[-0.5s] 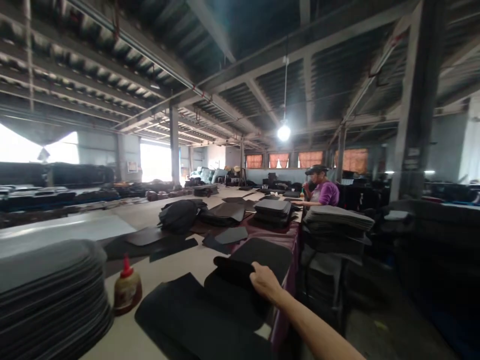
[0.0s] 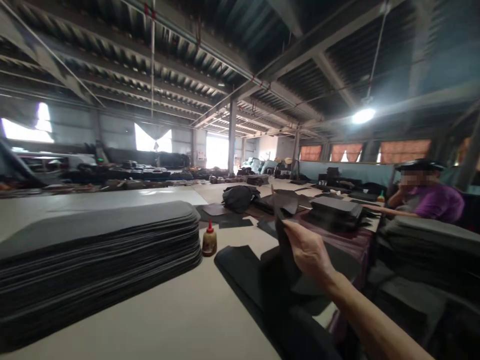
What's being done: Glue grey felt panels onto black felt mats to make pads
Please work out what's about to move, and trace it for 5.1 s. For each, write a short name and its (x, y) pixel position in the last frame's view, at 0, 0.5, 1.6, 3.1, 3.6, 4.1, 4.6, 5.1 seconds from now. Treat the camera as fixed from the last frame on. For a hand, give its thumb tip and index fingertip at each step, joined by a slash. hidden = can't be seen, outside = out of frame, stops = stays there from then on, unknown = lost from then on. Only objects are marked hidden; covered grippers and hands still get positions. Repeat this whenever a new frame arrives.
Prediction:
black felt mat: (289, 250) outside outside stops
glue bottle with red nozzle: (209, 242) (209, 242) (209, 242) (209, 242) (210, 241) (173, 297) outside outside
right hand: (287, 231)/(278, 224) outside unknown

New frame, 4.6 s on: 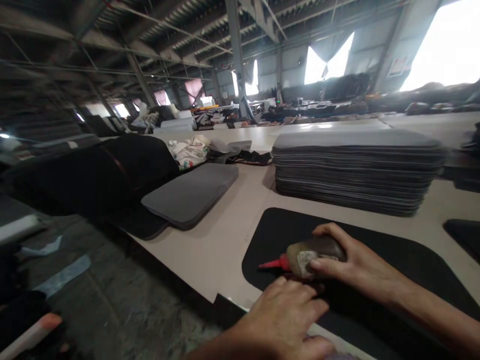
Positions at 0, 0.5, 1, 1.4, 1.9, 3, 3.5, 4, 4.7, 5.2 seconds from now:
glue bottle with red nozzle: (309, 258) (290, 260) (284, 258) (281, 231) (291, 201) outside outside outside (342, 294) (295, 257)
left hand: (339, 356)/(334, 308) (338, 353)/(333, 308) (338, 353)/(334, 309) (337, 355)/(333, 308) (326, 340)/(329, 307) (302, 288)/(295, 236) (304, 286)/(296, 231) (304, 272)/(297, 231) (303, 235)/(299, 227) (304, 233)/(299, 229)
right hand: (314, 259)/(313, 237) (292, 255)/(289, 242) (285, 254)/(281, 245) (280, 229)/(277, 220) (292, 199)/(291, 192) outside outside unknown

